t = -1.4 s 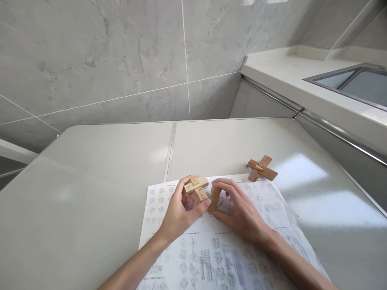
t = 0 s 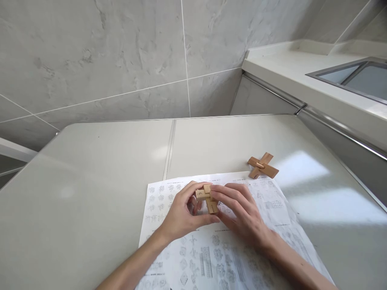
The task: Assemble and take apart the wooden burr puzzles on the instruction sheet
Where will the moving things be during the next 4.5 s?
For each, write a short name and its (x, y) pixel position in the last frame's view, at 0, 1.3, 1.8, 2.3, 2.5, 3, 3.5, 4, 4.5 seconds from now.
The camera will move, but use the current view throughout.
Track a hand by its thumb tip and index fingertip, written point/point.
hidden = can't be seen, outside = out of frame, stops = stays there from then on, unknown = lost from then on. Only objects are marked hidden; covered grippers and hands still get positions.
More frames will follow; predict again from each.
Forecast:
small light wooden burr puzzle: (207, 197) (213, 205) (212, 199) (230, 173) (234, 172) (242, 171) stops
left hand: (222, 221)/(215, 189) (224, 225)/(220, 189) (219, 218)/(215, 184) (199, 198)/(204, 201) (194, 203)/(198, 215) (196, 203)/(200, 215) stops
right hand: (218, 204)/(208, 194) (219, 193)/(224, 208) (219, 189)/(221, 201) (231, 179)/(240, 182) (232, 177)/(242, 182) (239, 173)/(248, 179) (229, 190)/(231, 196) (219, 200)/(219, 206) (219, 200)/(219, 205)

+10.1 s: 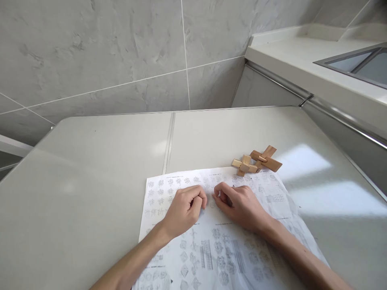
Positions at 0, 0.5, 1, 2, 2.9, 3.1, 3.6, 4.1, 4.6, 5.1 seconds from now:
brown wooden cross puzzle: (265, 160) (265, 160) (265, 160) (270, 155) (229, 184) (220, 193) (215, 201) (213, 202) (209, 198) (209, 200)
left hand: (197, 198)/(201, 211) (198, 198)/(202, 211) (197, 199)/(201, 212) (198, 199)/(201, 210) (207, 191)/(206, 185) (223, 220)/(209, 174) (228, 243)/(220, 184) (223, 243)/(216, 185) (220, 241)/(213, 186) (222, 239)/(211, 183)
right hand: (219, 194)/(220, 199) (217, 195)/(220, 199) (283, 156)/(267, 185) (277, 154)/(283, 174) (220, 196)/(229, 208) (219, 204)/(222, 216) (219, 208)/(229, 217) (214, 210)/(225, 220) (211, 206)/(223, 217) (218, 193)/(221, 205)

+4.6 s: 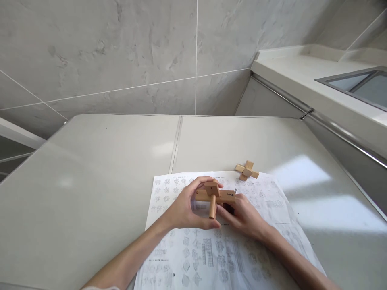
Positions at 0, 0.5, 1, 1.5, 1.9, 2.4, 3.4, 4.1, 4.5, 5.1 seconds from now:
brown wooden cross puzzle: (214, 197) (214, 198) (218, 208) (221, 212) (218, 209) (215, 199) (210, 196) (211, 189) (210, 190) (215, 195)
brown wooden slat with side-opening slot: hidden hidden hidden hidden hidden hidden (193, 185) (185, 177) (182, 179) (182, 179)
left hand: (224, 235)/(219, 186) (226, 234)/(217, 183) (229, 246)/(222, 186) (231, 243)/(224, 189) (228, 240)/(221, 186) (228, 234)/(216, 177) (209, 192)/(190, 163) (192, 181)/(184, 158) (194, 174)/(200, 172) (208, 194)/(219, 181)
right hand: (215, 206)/(226, 216) (223, 193)/(225, 204) (226, 204)/(222, 209) (227, 202)/(224, 208) (225, 199)/(223, 207) (228, 191)/(223, 196) (223, 192)/(218, 194) (225, 186)/(220, 189) (225, 186)/(220, 190) (228, 188)/(221, 193)

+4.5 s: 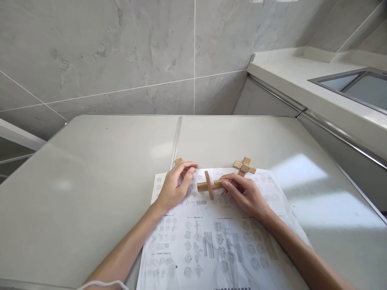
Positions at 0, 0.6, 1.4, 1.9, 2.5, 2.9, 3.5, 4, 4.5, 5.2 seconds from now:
brown wooden slat with side-opening slot: (179, 163) (179, 163) (179, 163) (179, 163) (179, 163) (179, 163) (179, 163) (179, 163) (179, 163) (188, 170)
brown wooden slat with closed slot: hidden hidden (203, 187) (180, 168) (173, 165) (171, 174) (175, 175) hidden hidden hidden
brown wooden notched slat: hidden hidden (215, 185) (213, 181) (211, 182) (211, 181) (210, 180) (209, 179) (204, 185) (200, 182)
left hand: (194, 170)/(200, 168) (207, 187)/(218, 175) (201, 178)/(206, 173) (181, 159)/(182, 151) (173, 161)/(173, 159) (170, 161)/(170, 160) (170, 164)/(171, 161) (199, 182)/(194, 162) (199, 183)/(199, 165) (206, 199)/(210, 171)
right hand: (224, 181)/(219, 185) (227, 182)/(220, 188) (224, 181)/(219, 188) (227, 178)/(223, 185) (225, 179)/(222, 186) (225, 179)/(223, 188) (223, 179)/(220, 181) (221, 182)/(221, 180) (217, 199)/(210, 191) (218, 199)/(208, 190)

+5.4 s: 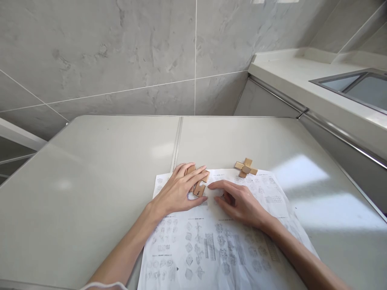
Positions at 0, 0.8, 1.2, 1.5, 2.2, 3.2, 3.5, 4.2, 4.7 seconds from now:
small light wooden burr puzzle: (246, 168) (243, 168) (244, 168) (231, 173) (213, 194) (215, 195) (214, 194) (209, 188) (205, 186)
brown wooden slat with side-opening slot: (190, 172) (182, 172) (178, 172) stops
brown wooden notched slat: (201, 184) (186, 172) (187, 172) (184, 168) stops
left hand: (207, 198)/(212, 174) (195, 177)/(191, 160) (198, 179)/(195, 162) (211, 192)/(212, 183) (223, 198)/(222, 184) (226, 221)/(217, 176) (227, 220)/(216, 177) (216, 192)/(213, 173) (213, 184)/(214, 183)
right hand: (218, 198)/(210, 190) (234, 172)/(239, 156) (232, 172)/(234, 168) (227, 186)/(229, 187) (215, 222)/(218, 228) (211, 204)/(216, 205) (215, 202)/(223, 204) (214, 206)/(211, 177) (214, 203)/(212, 183)

